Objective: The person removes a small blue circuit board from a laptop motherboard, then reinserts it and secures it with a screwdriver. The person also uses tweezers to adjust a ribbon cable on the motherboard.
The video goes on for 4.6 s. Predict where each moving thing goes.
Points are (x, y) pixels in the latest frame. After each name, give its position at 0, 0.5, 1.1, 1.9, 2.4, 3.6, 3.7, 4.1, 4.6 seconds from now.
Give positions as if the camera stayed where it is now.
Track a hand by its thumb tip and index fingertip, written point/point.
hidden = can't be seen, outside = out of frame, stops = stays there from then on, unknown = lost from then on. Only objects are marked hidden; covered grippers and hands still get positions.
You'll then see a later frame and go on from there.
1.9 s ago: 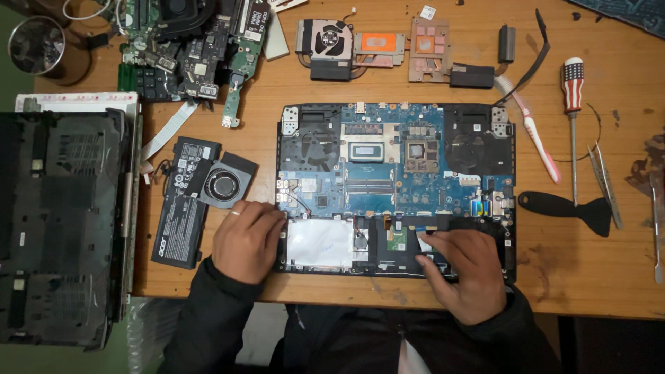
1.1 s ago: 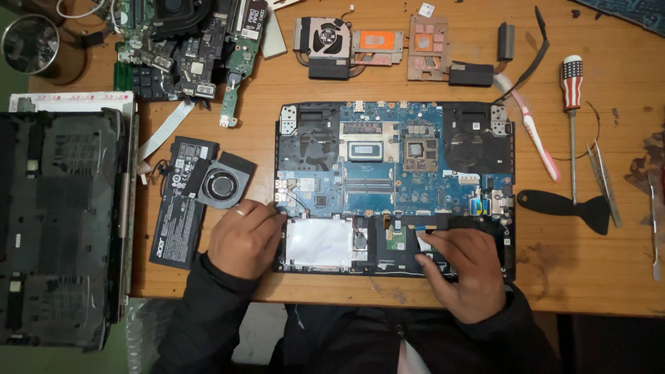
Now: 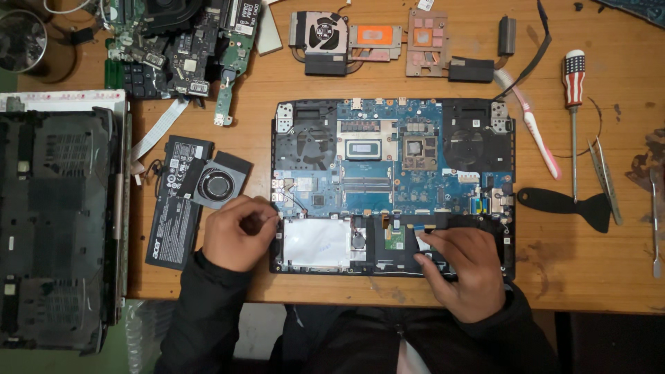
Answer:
white ribbon cable with blue tip: (423, 240) (423, 242) (424, 242) hidden hidden (427, 241) (427, 241) (429, 236) (427, 225)
left hand: (273, 219)/(270, 214) (274, 223)/(283, 215) (275, 225)/(282, 215) (439, 287)/(442, 237) (303, 254)/(412, 208) (396, 245)/(395, 221) (401, 237)/(400, 219) (405, 235)/(409, 220) (423, 263)/(427, 233)
right hand: (419, 258)/(424, 235) (420, 261)/(425, 236) (421, 260)/(425, 236) (436, 287)/(414, 221) (645, 202)/(573, 112) (430, 248)/(438, 222) (430, 242)/(440, 218) (443, 247)/(434, 224) (447, 252)/(434, 227)

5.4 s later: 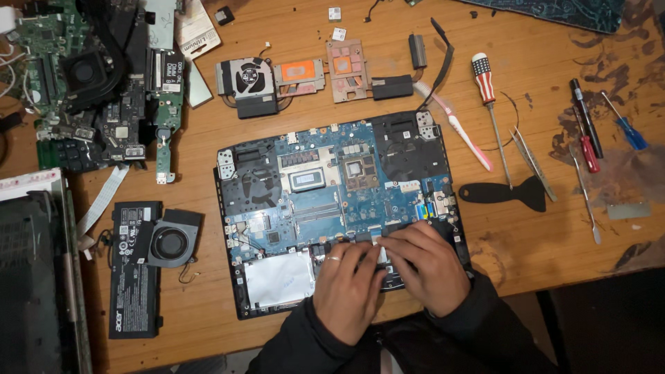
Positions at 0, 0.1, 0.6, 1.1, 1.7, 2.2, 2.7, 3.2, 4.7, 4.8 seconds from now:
left hand: (381, 274)/(378, 246) (382, 274)/(377, 246) (380, 271)/(376, 246) (379, 267)/(376, 245) (380, 267)/(376, 246) (368, 254)/(373, 232) (368, 246)/(376, 226) (371, 245)/(374, 233) (368, 233)/(369, 226) (368, 232)/(369, 226)
right hand: (389, 254)/(382, 237) (389, 253)/(381, 237) (389, 247)/(383, 235) (386, 238)/(392, 223) (387, 239)/(390, 226) (389, 239)/(389, 228) (391, 241)/(389, 229) (391, 244)/(386, 233) (386, 246)/(387, 241) (386, 245)/(387, 240)

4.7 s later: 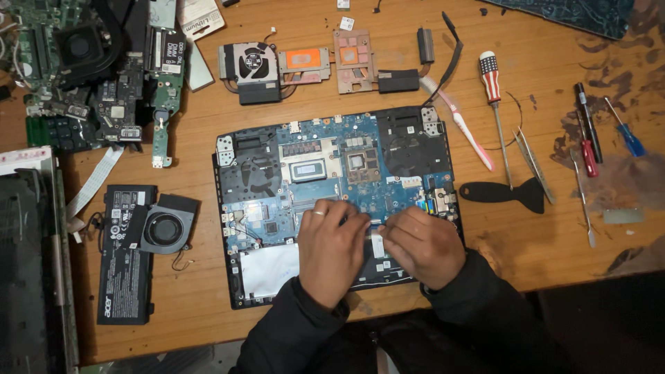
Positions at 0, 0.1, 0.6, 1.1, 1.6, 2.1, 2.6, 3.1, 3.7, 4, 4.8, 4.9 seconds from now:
metal tweezers: (534, 165) (534, 165) (534, 165) (534, 165) (534, 165) (534, 165) (534, 165) (544, 150) (544, 148) (454, 198) (414, 233) (415, 232)
left hand: (365, 225)/(367, 218) (365, 224)/(366, 218) (360, 231)/(358, 223) (365, 231)/(365, 222) (369, 232)/(372, 222) (366, 243)/(377, 225) (379, 240)/(379, 232) (383, 243)/(381, 236) (379, 234)/(375, 222) stops
right hand: (383, 239)/(385, 234) (383, 238)/(385, 233) (385, 237)/(385, 231) (390, 238)/(383, 227) (388, 229)/(391, 220) (395, 227)/(393, 213) (388, 242)/(392, 227) (542, 168)/(554, 164) (544, 150)/(551, 141) (446, 205)/(453, 190) (421, 238)/(412, 230) (421, 240)/(412, 228)

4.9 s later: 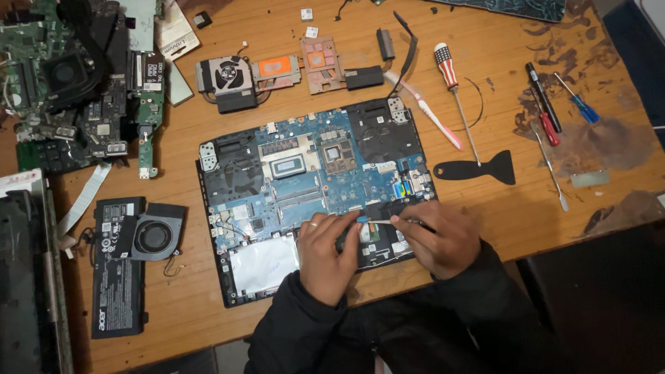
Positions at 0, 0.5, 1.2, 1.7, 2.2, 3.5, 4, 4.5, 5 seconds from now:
metal tweezers: (395, 221) (391, 223) (386, 217) (384, 215) (383, 215) (389, 212) (395, 211) (395, 215) (393, 217)
left hand: (359, 227)/(357, 213) (360, 228)/(358, 216) (342, 226)/(340, 211) (343, 225)/(341, 212) (346, 228)/(345, 216) (352, 230)/(360, 215) (351, 227)/(355, 213) (351, 230)/(356, 217) (343, 220)/(344, 211)
right hand: (403, 230)/(392, 218) (402, 232)/(392, 219) (395, 223)/(391, 217) (389, 220)/(389, 218) (388, 219)/(390, 217) (391, 217)/(393, 212) (399, 218)/(397, 208) (394, 219)/(392, 212) (390, 219)/(390, 215)

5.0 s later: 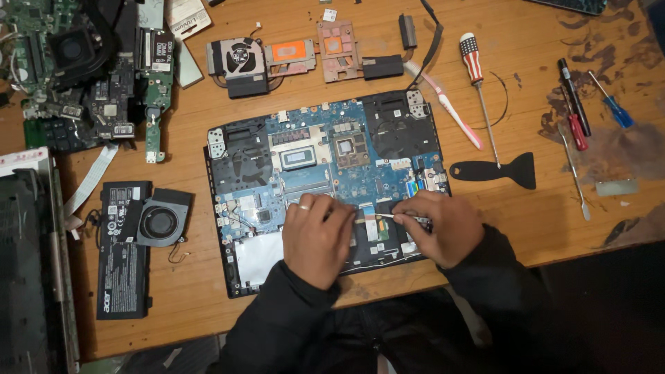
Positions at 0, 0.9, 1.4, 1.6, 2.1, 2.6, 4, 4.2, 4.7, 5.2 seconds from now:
metal tweezers: (401, 217) (400, 216) (398, 216) (398, 216) (400, 216) (402, 217) (398, 213) (400, 214) (398, 212) (432, 206)
left hand: (349, 217)/(351, 208) (359, 208)/(359, 204) (353, 240)/(362, 219) (356, 241)/(365, 214) (357, 240)/(367, 214) (365, 230)/(363, 218) (390, 245)/(367, 211) (389, 246)/(365, 210) (390, 250)/(368, 210) (389, 252)/(366, 208)
right hand: (397, 218)/(398, 214) (397, 219)/(397, 214) (396, 219)/(395, 214) (395, 219)/(396, 215) (396, 218)/(395, 214) (397, 217)/(397, 213) (395, 215)/(395, 209) (397, 215)/(396, 209) (394, 215)/(394, 209) (430, 212)/(420, 209)

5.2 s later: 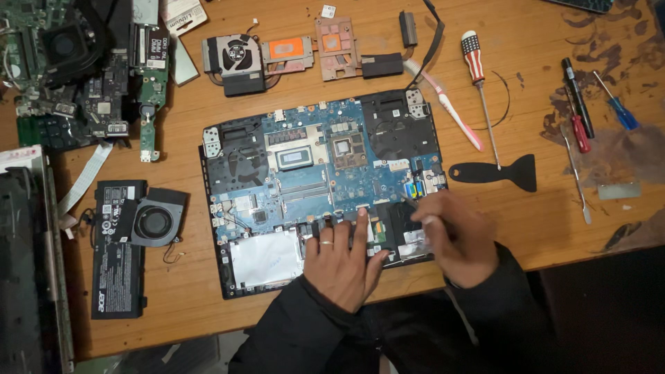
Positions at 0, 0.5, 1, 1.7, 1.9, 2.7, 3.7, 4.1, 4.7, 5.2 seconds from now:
metal tweezers: (428, 210) (454, 197) (401, 209) (375, 221) (373, 225) (371, 229) (353, 233) (369, 244) (367, 238) (364, 231)
left hand: (384, 254)/(361, 211) (387, 254)/(363, 211) (387, 256)/(367, 214) (378, 259)/(370, 231) (379, 259)/(369, 232) (376, 261)/(368, 235) (329, 248)/(323, 237) (328, 221)/(331, 214) (320, 209)/(323, 202) (323, 215)/(324, 208)
right hand: (425, 216)/(416, 213) (443, 205)/(428, 193) (394, 213)/(395, 205) (364, 221)/(367, 207) (364, 221)/(367, 210) (363, 222)/(365, 212) (362, 230)/(359, 216) (354, 231)/(349, 219) (353, 226)/(348, 214) (347, 219)/(352, 207)

